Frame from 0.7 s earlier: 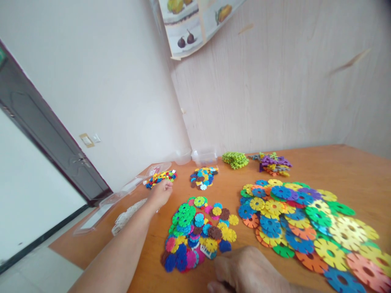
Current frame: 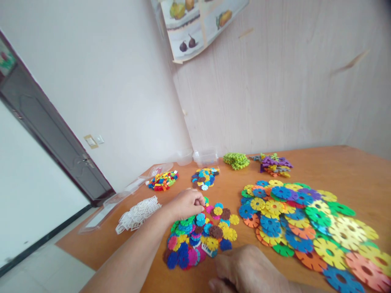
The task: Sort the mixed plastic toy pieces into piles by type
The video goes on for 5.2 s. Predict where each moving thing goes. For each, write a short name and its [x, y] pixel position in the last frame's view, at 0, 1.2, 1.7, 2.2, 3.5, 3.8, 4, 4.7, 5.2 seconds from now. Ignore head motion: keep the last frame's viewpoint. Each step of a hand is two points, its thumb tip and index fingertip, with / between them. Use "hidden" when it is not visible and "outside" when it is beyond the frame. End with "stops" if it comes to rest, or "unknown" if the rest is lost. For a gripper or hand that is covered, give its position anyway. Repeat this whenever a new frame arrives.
left hand: [201, 210]/[203, 209] [166, 190]/[166, 190] [164, 186]/[164, 186] [182, 190]/[184, 190] [162, 186]/[162, 186] [163, 187]/[165, 187] [163, 186]/[164, 186] [194, 194]/[195, 191] [200, 206]/[202, 197]

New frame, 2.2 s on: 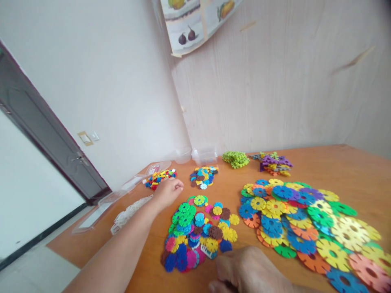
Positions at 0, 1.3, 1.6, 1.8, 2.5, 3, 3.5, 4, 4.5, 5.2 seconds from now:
green snowflake disc with yellow center: [200, 200] [200, 200] [200, 200] [200, 200] [200, 200] [200, 200] [200, 200] [200, 200] [227, 220] [261, 200]
left hand: [181, 188]/[182, 188] [159, 185]/[160, 185] [161, 185]/[163, 185] [161, 185]/[162, 184] [193, 193]/[194, 189] [199, 205]/[201, 196] [200, 197]/[200, 198] [211, 202]/[211, 195] [228, 218]/[224, 207] [201, 196]/[202, 194]

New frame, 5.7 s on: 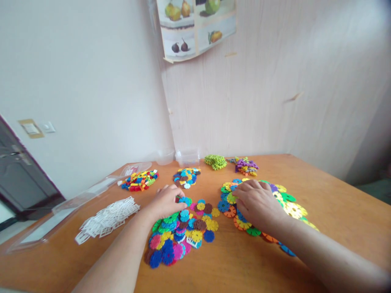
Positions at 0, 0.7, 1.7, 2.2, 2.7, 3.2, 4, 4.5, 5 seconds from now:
blue snowflake disc: [186, 202] [206, 208] [222, 206] [235, 195] hidden hidden hidden hidden hidden
left hand: [185, 206]/[184, 200] [205, 205]/[203, 197] [185, 187]/[184, 185] [186, 199]/[187, 194] [186, 201]/[188, 196] [186, 200]/[184, 198] [186, 202]/[184, 196] [187, 201]/[184, 194] unknown
right hand: [239, 199]/[238, 202] [214, 217]/[208, 199] [220, 234]/[224, 227] [239, 192]/[240, 196] [236, 196]/[236, 199] [222, 216]/[216, 209] [203, 225]/[196, 215] [190, 205]/[189, 199] [187, 199]/[188, 189]

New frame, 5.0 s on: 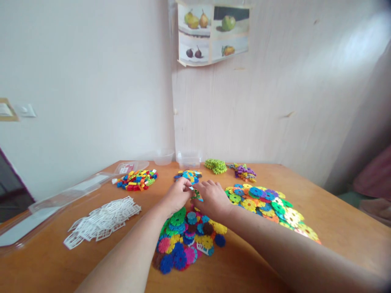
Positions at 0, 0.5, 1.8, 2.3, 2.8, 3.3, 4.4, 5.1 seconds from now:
green snowflake disc: [197, 195] [224, 188] hidden hidden hidden hidden hidden hidden
small yellow gear disc: [200, 209] [200, 209] [200, 206] [193, 187] hidden hidden hidden hidden
small pink gear disc: hidden [179, 202] [179, 202] [179, 202] [179, 202] [179, 202] [179, 200] [186, 181]
right hand: [194, 201]/[194, 191] [222, 192]/[221, 185] [198, 210]/[198, 206] [191, 186]/[193, 185] [193, 184]/[194, 183] [203, 207]/[202, 201] [182, 205]/[180, 202] [192, 182]/[192, 180]

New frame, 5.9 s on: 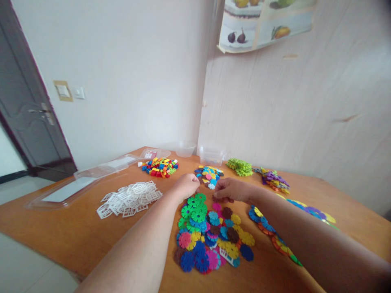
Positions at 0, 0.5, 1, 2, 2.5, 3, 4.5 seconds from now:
small brown gear disc: hidden hidden [227, 213] [228, 213] [223, 213] [217, 207] [217, 200]
right hand: [216, 198]/[218, 197] [217, 199]/[217, 197] [220, 212]/[218, 205] [235, 226]/[228, 212] [228, 227]/[219, 214] [229, 208]/[219, 205] [220, 204]/[217, 205]

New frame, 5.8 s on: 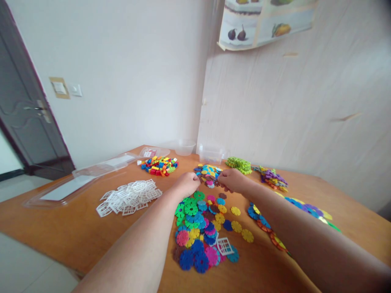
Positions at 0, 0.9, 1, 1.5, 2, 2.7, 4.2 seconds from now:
small red plastic piece: hidden [210, 203] [209, 190] [181, 177] [171, 174] hidden hidden
left hand: [198, 185]/[200, 186] [197, 182]/[199, 183] [193, 174]/[194, 176] [145, 156]/[145, 157] [146, 157]/[146, 159] [157, 157]/[156, 159] [157, 157]/[157, 159]
right hand: [218, 181]/[220, 185] [217, 199]/[215, 201] [213, 192]/[212, 193] [182, 179]/[183, 179] [166, 170]/[168, 170] [203, 189]/[201, 189] [175, 172]/[175, 172]

